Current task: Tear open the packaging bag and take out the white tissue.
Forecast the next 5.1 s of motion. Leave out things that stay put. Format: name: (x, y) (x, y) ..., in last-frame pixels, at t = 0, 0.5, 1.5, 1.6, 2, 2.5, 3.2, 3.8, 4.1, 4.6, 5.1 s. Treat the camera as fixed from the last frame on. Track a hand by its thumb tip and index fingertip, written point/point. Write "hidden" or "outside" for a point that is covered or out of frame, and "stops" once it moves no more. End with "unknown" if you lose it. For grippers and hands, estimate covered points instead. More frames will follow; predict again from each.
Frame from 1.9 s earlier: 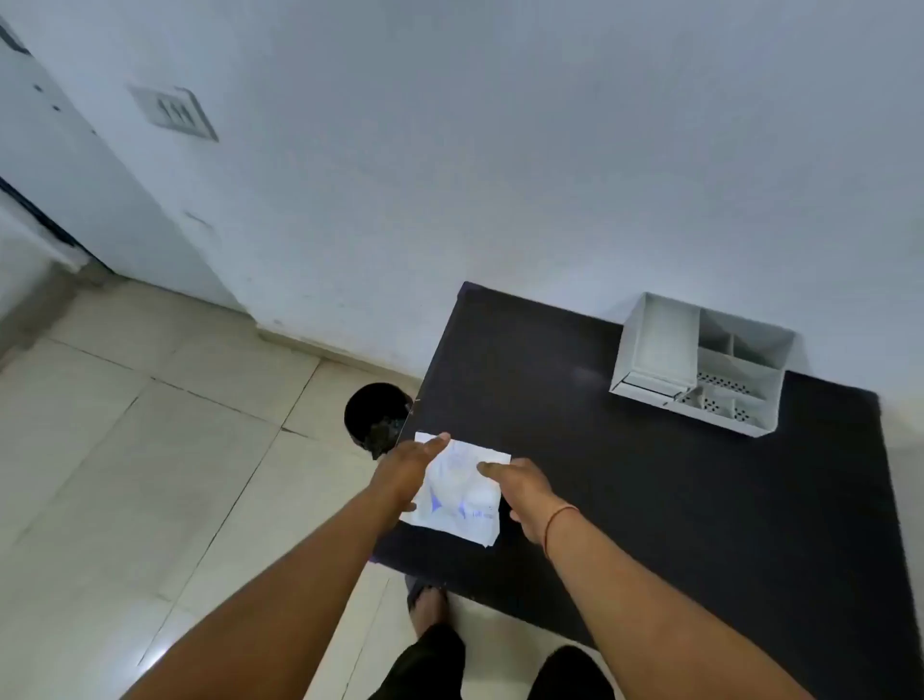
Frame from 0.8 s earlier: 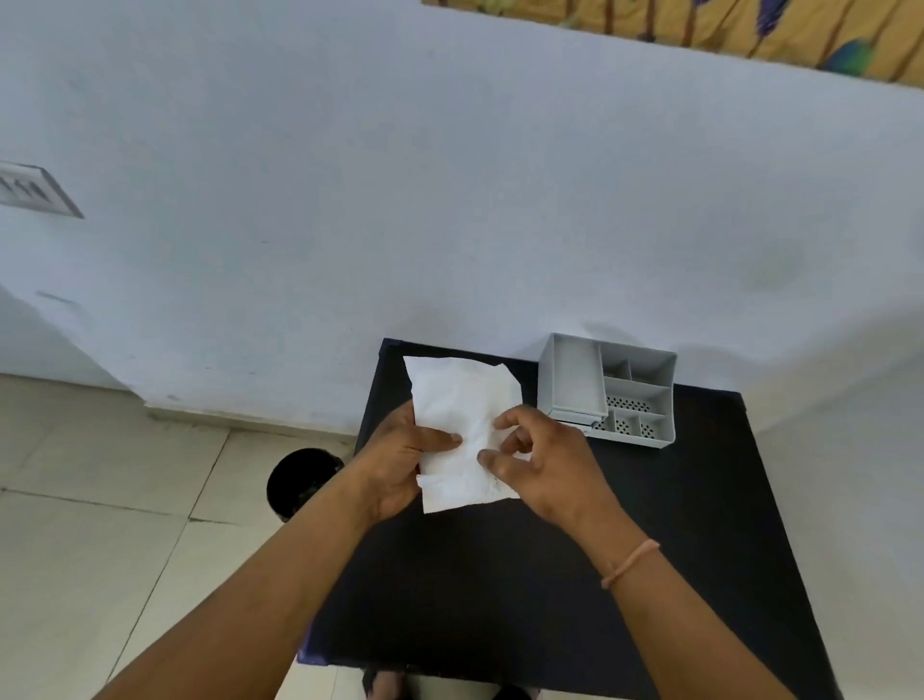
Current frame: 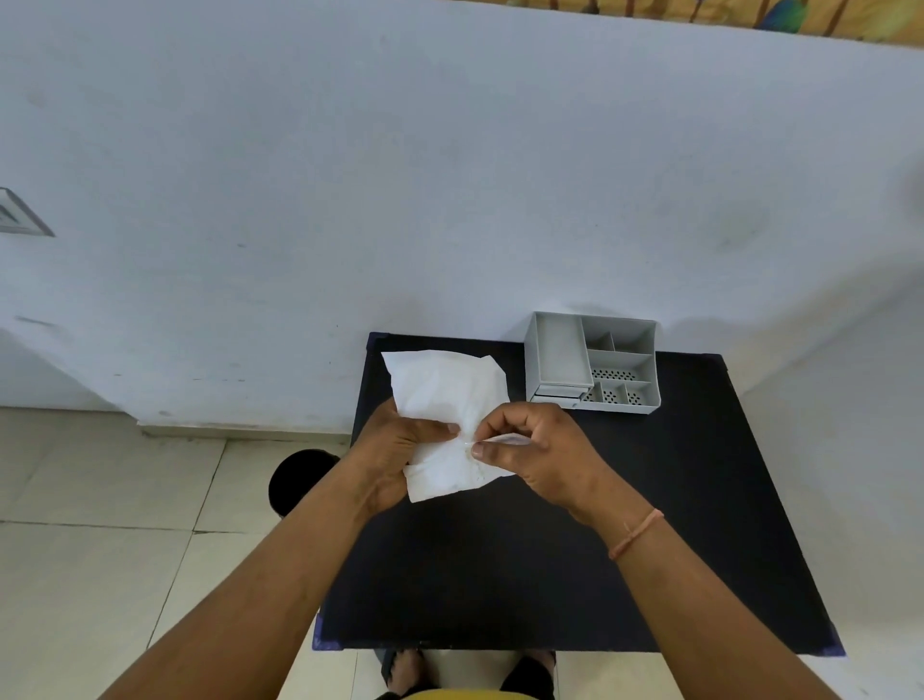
white packaging bag with blue print: (448, 421) (475, 436) (566, 467) (567, 464) (552, 476) (538, 487) (535, 477) (525, 455) (517, 464) (503, 456) (439, 515)
white tissue: hidden hidden hidden hidden hidden hidden hidden hidden hidden (618, 428) (602, 447)
left hand: (460, 439)/(455, 398) (438, 391)/(463, 418) (541, 422)/(558, 430) (534, 419)/(552, 427) (553, 434)/(569, 448) (540, 442)/(547, 472) (516, 487)/(517, 470) (497, 449)/(495, 432) (505, 462)/(508, 439) (480, 455)/(482, 438) (411, 514)/(409, 498)
right hand: (474, 451)/(477, 443) (497, 432)/(500, 430) (593, 433)/(579, 432) (605, 431)/(593, 431) (589, 462)/(573, 470) (572, 490)/(538, 429) (632, 456)/(612, 463) (601, 458)/(582, 428) (593, 454)/(581, 453) (597, 450)/(584, 433) (619, 447)/(622, 427)

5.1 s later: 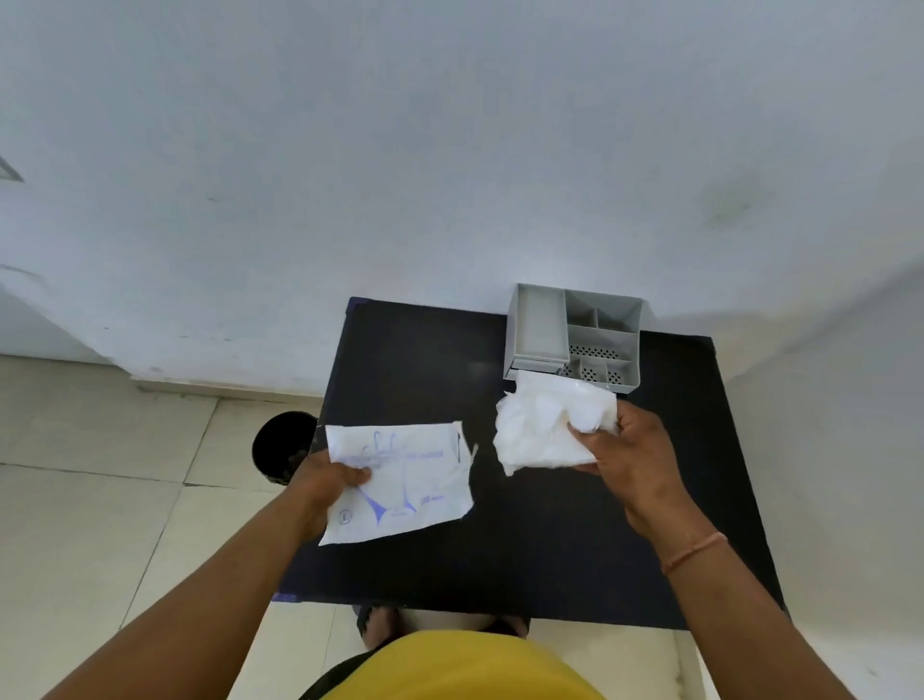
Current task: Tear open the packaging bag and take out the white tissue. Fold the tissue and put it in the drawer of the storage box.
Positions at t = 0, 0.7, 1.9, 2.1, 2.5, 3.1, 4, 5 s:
white tissue: (553, 423) (520, 428) (598, 444) (582, 459) (597, 458) (618, 466) (702, 509) (615, 450)
left hand: (367, 479)/(368, 462) (485, 422)/(516, 430) (580, 427)/(554, 408) (569, 443)/(565, 447) (589, 455)/(576, 392) (596, 401)/(607, 427) (673, 499)/(693, 472) (580, 453)/(595, 445)
right hand: (570, 423)/(574, 404) (545, 461)/(542, 441) (623, 472)/(606, 431) (609, 478)/(603, 422) (655, 434)/(624, 433) (648, 464)/(644, 417) (742, 479)/(691, 469) (641, 444)/(620, 419)

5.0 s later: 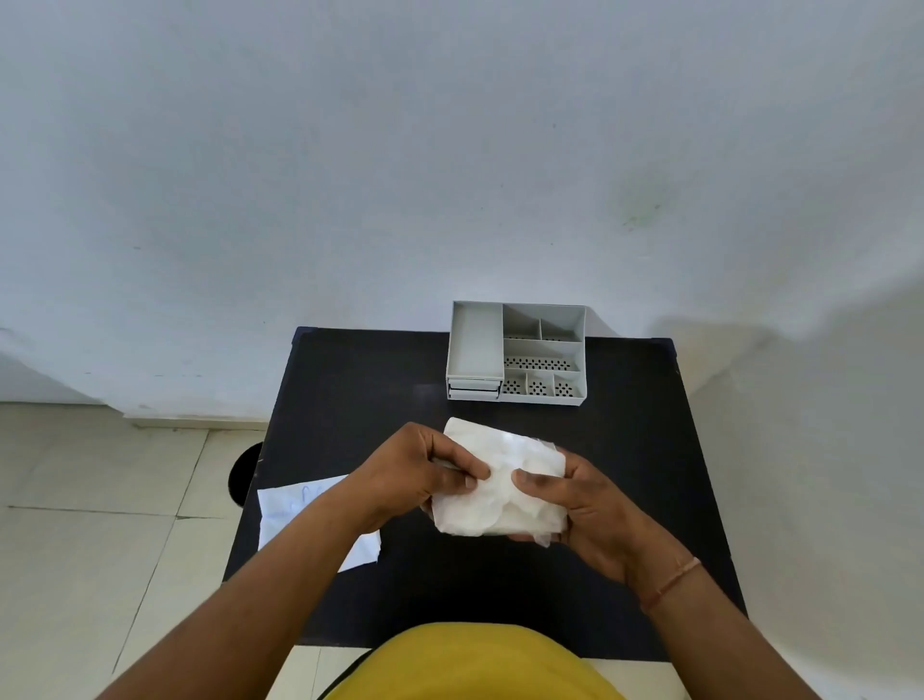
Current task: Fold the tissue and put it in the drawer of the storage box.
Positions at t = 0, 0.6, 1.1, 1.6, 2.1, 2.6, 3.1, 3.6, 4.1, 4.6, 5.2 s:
white tissue: (498, 481) (477, 466) (500, 471) (516, 440) (541, 442) (546, 454) (522, 443) (471, 422) (471, 414) stops
left hand: (467, 485)/(481, 476) (458, 456)/(473, 457) (471, 474)/(497, 453) (469, 360)/(498, 386) (470, 390)/(470, 390) (466, 420)/(466, 419) (452, 437)/(453, 451) (454, 435)/(451, 402) (445, 410)/(451, 397) (457, 414)/(451, 392) (447, 407)/(448, 378)
right hand: (516, 476)/(505, 447) (486, 474)/(486, 442) (528, 433)/(499, 453) (525, 461)/(520, 447) (547, 473)/(541, 456) (551, 483)/(547, 466) (521, 459)/(528, 443) (473, 434)/(476, 419) (486, 425)/(488, 419) (495, 431)/(492, 423) (489, 405)/(512, 391)

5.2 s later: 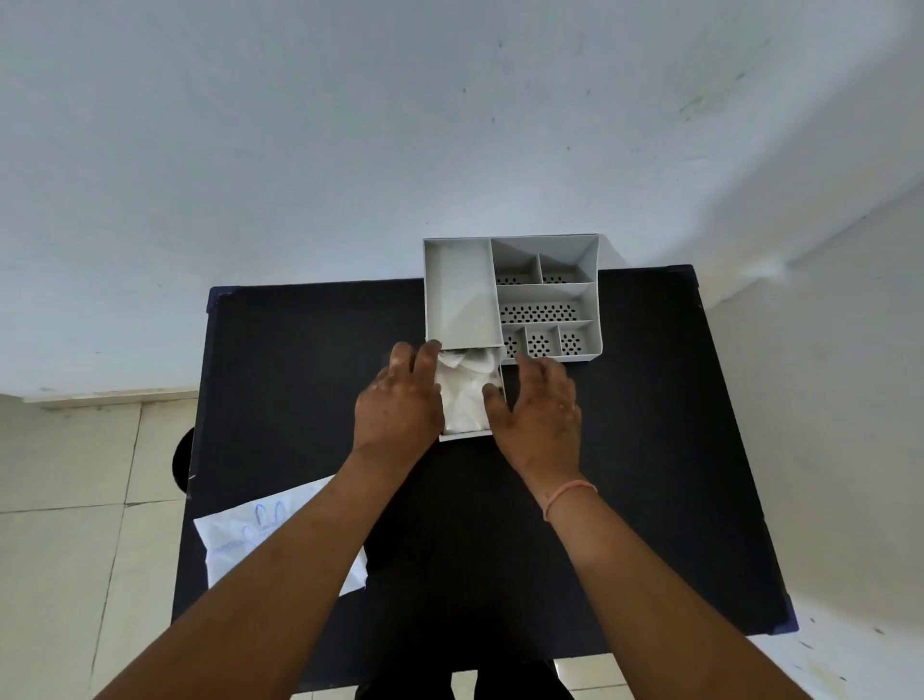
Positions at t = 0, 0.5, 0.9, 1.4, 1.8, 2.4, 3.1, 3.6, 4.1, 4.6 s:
white tissue: (465, 393) (464, 390) (464, 384) (467, 385) (467, 389) (469, 389) (468, 389) (467, 373) (463, 372) (465, 361)
small grey storage box drawer: (469, 395) (469, 395) (469, 395) (469, 395) (469, 395) (469, 395) (475, 396) (471, 377) (466, 376) (465, 367)
left hand: (432, 393)/(430, 353) (437, 398)/(440, 362) (447, 393)/(447, 363) (455, 410)/(444, 357) (454, 413)/(446, 364) (452, 385)/(447, 347) (447, 398)/(437, 362) (438, 380)/(439, 359) (448, 401)/(442, 373) (442, 379)/(439, 363)
right hand: (490, 388)/(516, 363) (463, 396)/(486, 356) (463, 392)/(482, 363) (476, 406)/(475, 381) (485, 414)/(473, 352) (487, 395)/(473, 352) (495, 405)/(491, 365) (501, 375)/(488, 348) (492, 411)/(464, 367) (499, 377)/(487, 351)

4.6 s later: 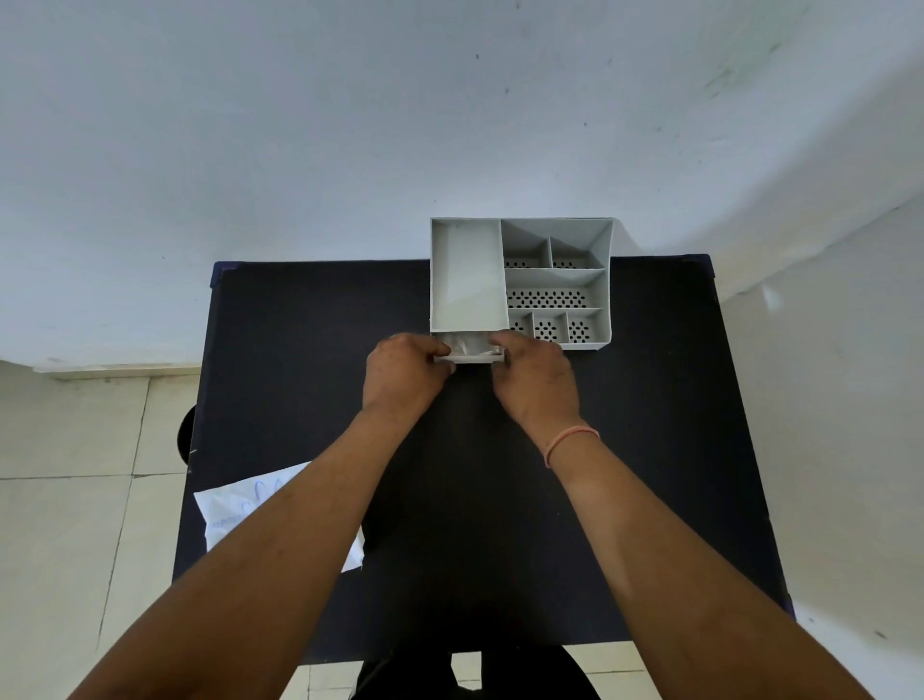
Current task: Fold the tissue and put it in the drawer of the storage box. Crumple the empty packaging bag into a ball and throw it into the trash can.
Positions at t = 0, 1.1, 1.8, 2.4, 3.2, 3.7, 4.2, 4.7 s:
white packaging bag with blue print: (256, 507) (256, 507) (273, 544) (129, 618) outside outside (34, 411) (171, 431)
left hand: (446, 362)/(443, 346) (352, 403)/(352, 402) (293, 537)/(249, 498) (98, 606)/(104, 575) outside outside (0, 398)/(24, 414) (140, 419)/(143, 427)
right hand: (503, 362)/(493, 335) (404, 382)/(400, 380) (280, 512)/(272, 517) (169, 532)/(149, 539) outside outside (72, 426)/(57, 417) (192, 434)/(202, 439)

